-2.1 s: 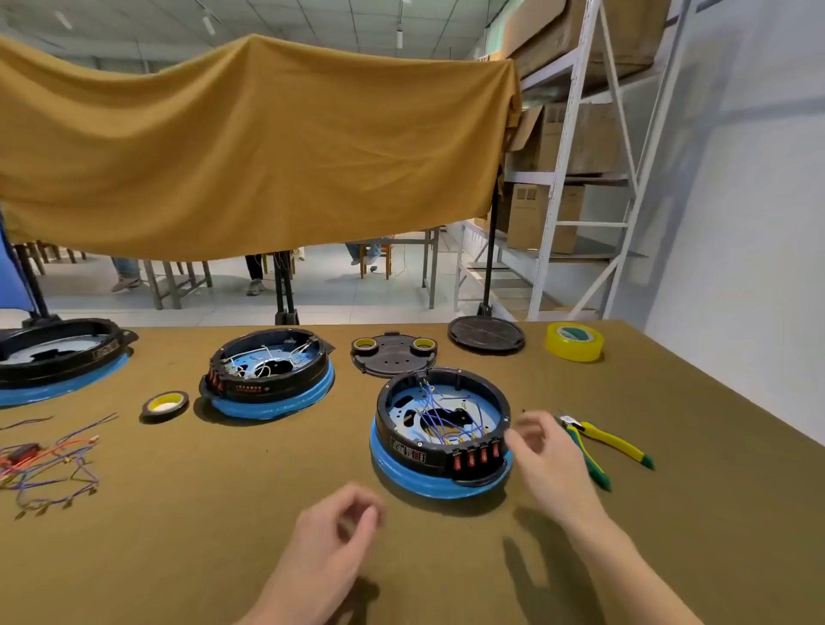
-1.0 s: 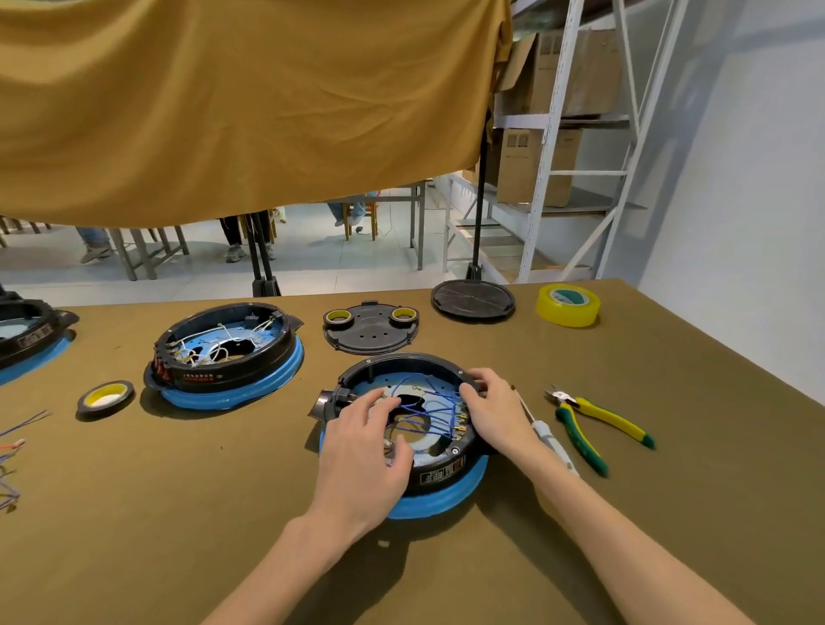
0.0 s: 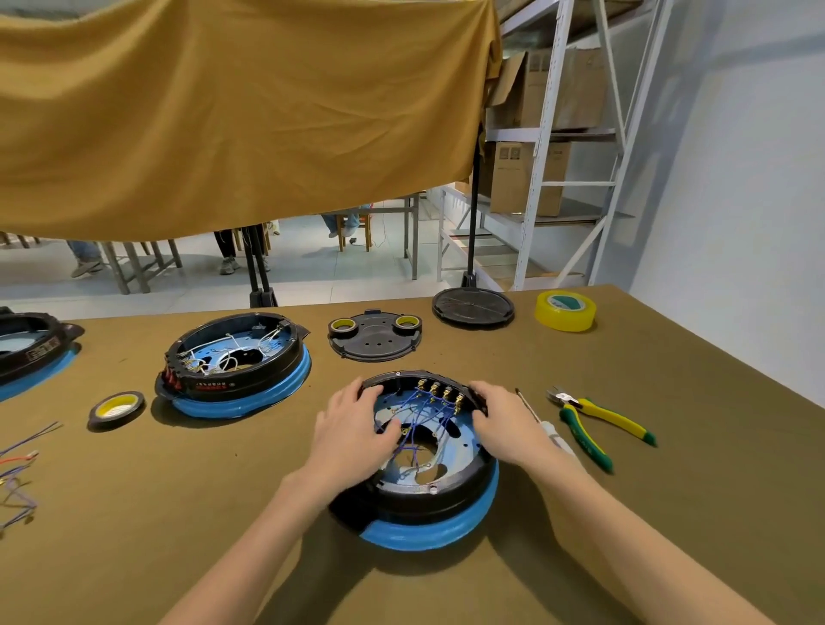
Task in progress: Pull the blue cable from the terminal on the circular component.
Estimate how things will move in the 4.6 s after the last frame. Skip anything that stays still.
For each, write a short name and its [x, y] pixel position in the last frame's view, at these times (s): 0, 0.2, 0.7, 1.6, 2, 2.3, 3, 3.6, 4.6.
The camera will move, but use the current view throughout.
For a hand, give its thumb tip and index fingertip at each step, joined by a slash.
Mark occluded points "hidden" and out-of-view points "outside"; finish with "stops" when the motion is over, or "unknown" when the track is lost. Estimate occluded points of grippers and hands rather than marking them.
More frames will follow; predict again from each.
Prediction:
black and blue circular housing with blue wires: [418, 457] [436, 465] [429, 457] stops
short blue cable with brass connectors: [437, 396] [437, 396] [437, 396] [361, 357] [324, 353] [317, 361] [323, 372] [319, 365] [329, 369]
left hand: [398, 414]/[380, 380] [377, 413]/[357, 394] [391, 382]/[385, 359] [373, 401]/[382, 370] [358, 388]/[372, 376] [352, 394]/[364, 377] stops
right hand: [474, 408]/[465, 382] [466, 388]/[480, 371] [433, 368]/[429, 371] [388, 388]/[392, 392] [367, 399]/[373, 405] [359, 416]/[368, 410] [357, 410]/[365, 419] [360, 415]/[370, 424] [367, 404]/[379, 407]

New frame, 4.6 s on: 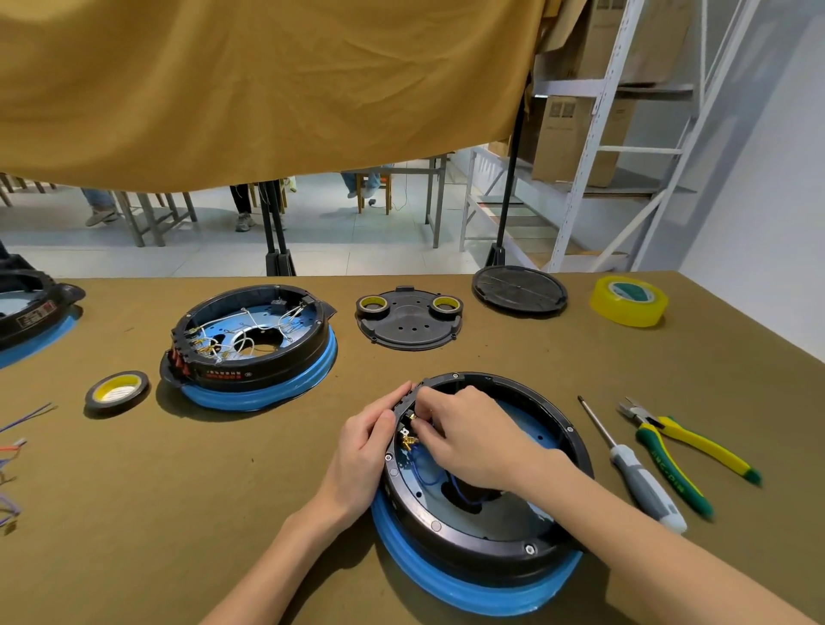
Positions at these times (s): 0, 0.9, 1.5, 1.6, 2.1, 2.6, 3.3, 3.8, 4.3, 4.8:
short blue cable with brass connectors: [414, 436] [416, 433] [417, 435] [418, 435] [419, 436] [425, 437] [429, 433] stops
right hand: [412, 414]/[426, 418] [412, 410]/[426, 417] [415, 414]/[428, 421] [418, 414]/[428, 422] [418, 411]/[427, 420] [423, 415]/[432, 425] [421, 400]/[427, 408] [436, 408]/[434, 411] [435, 389]/[447, 402] [436, 393]/[455, 407]

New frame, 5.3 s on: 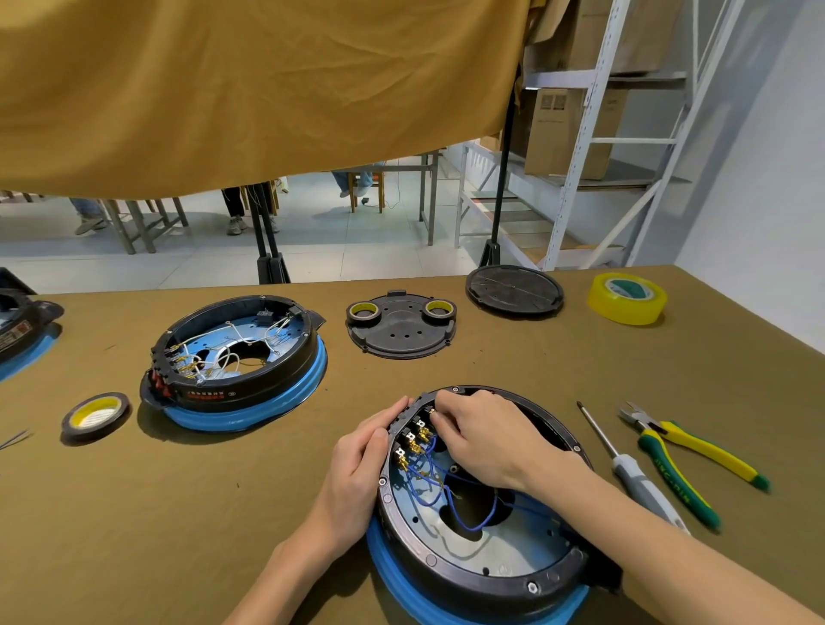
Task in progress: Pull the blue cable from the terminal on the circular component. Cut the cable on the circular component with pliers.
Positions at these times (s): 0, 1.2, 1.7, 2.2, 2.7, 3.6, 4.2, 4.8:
short blue cable with brass connectors: [428, 448] [448, 432] [458, 372] [505, 399] [549, 383] [533, 388] [545, 389] [545, 389]
left hand: [388, 426]/[406, 396] [391, 426]/[407, 396] [442, 382]/[447, 387] [487, 404]/[494, 400] [450, 402]/[466, 385] [421, 393]/[444, 377] [388, 425]/[406, 394] [386, 423]/[400, 397]
right hand: [432, 409]/[451, 427] [445, 395]/[457, 417] [466, 348]/[467, 375] [508, 370]/[511, 395] [555, 360]/[554, 385] [536, 366]/[528, 366] [426, 423]/[427, 423] [386, 464]/[393, 470]

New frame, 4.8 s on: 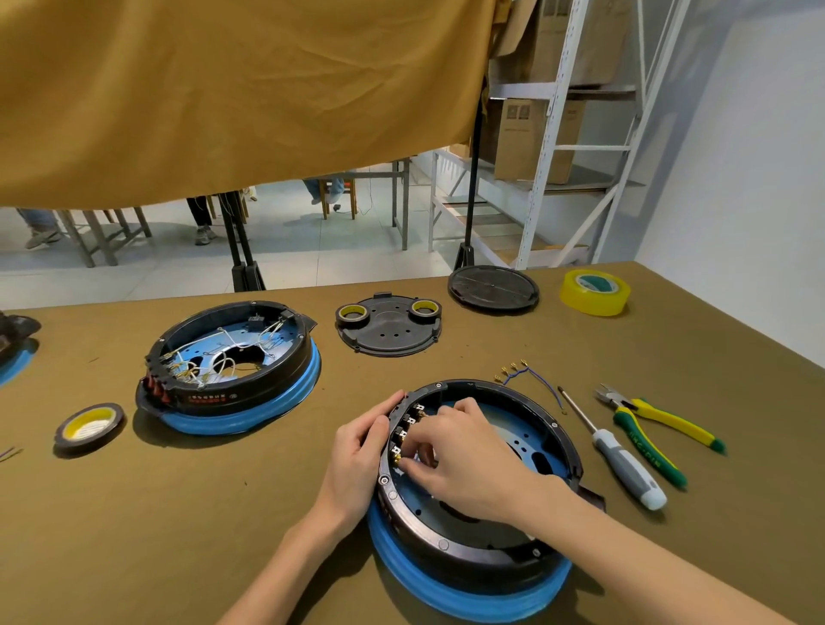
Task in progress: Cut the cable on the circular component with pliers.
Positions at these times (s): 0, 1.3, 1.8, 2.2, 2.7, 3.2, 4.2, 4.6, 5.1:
right hand: [393, 449]/[398, 455] [400, 455]/[409, 462] [399, 454]/[407, 461] [401, 452]/[410, 461] [403, 454]/[408, 461] [411, 453]/[429, 470] [411, 456]/[435, 477] [414, 458]/[438, 481] [422, 458]/[451, 485]

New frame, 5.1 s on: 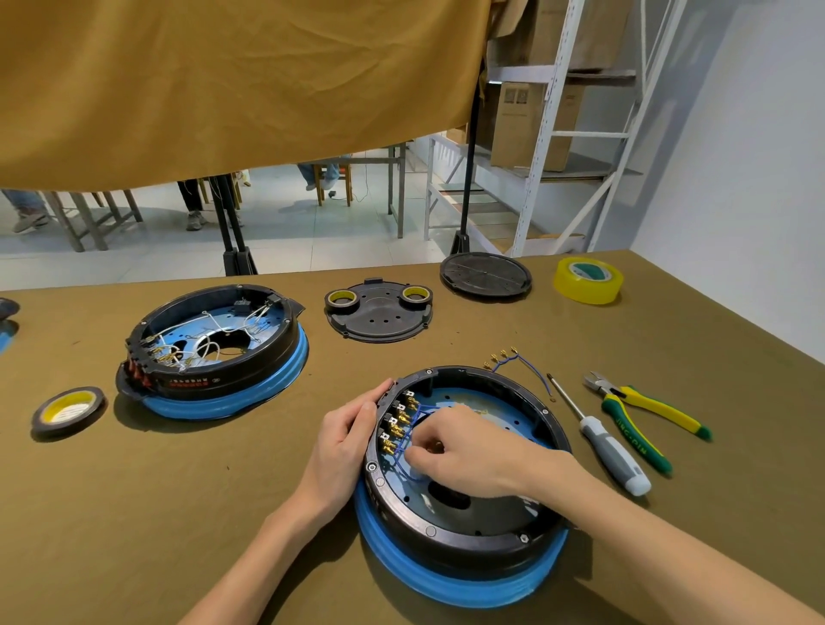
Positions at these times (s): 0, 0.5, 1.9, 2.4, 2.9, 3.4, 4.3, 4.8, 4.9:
black and blue circular housing with blue wires: [464, 485] [463, 483] [470, 477] [493, 468] [499, 467] stops
yellow and green cutting pliers: [639, 415] [639, 415] [639, 415] [637, 415] [591, 356] [508, 436] [477, 448] stops
left hand: [376, 400]/[386, 377] [377, 400]/[387, 377] [380, 396]/[399, 376] [416, 391]/[419, 370] stops
right hand: [406, 443]/[435, 470] [393, 441]/[402, 452] [479, 380]/[480, 385] [595, 398]/[629, 391] [567, 346]/[573, 364] [467, 435]/[492, 414] [443, 446]/[489, 430] [448, 451]/[488, 436] [448, 456]/[480, 430]

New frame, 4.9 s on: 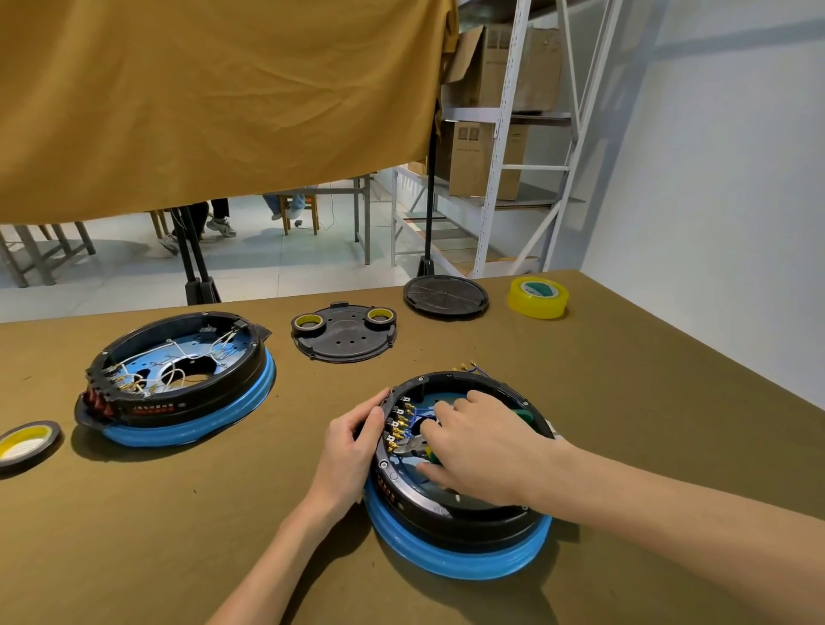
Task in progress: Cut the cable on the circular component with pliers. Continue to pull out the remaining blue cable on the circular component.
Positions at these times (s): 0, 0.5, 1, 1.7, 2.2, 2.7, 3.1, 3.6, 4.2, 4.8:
yellow and green cutting pliers: [433, 451] [438, 452] [436, 458] [447, 448] [451, 449] [461, 444] [509, 371] [577, 404] stops
left hand: [379, 407]/[385, 385] [380, 409]/[386, 388] [382, 409]/[388, 387] [382, 407]/[387, 388] [384, 409]/[390, 389] [383, 408]/[392, 389] [385, 403]/[393, 390] stops
right hand: [409, 459]/[439, 435] [413, 453]/[454, 446] [411, 460]/[457, 453] [420, 452]/[455, 455] [423, 454]/[452, 460] [431, 448]/[467, 441] [484, 364]/[501, 361] [536, 382]/[561, 382] [406, 438]/[434, 442] [427, 450]/[434, 453]

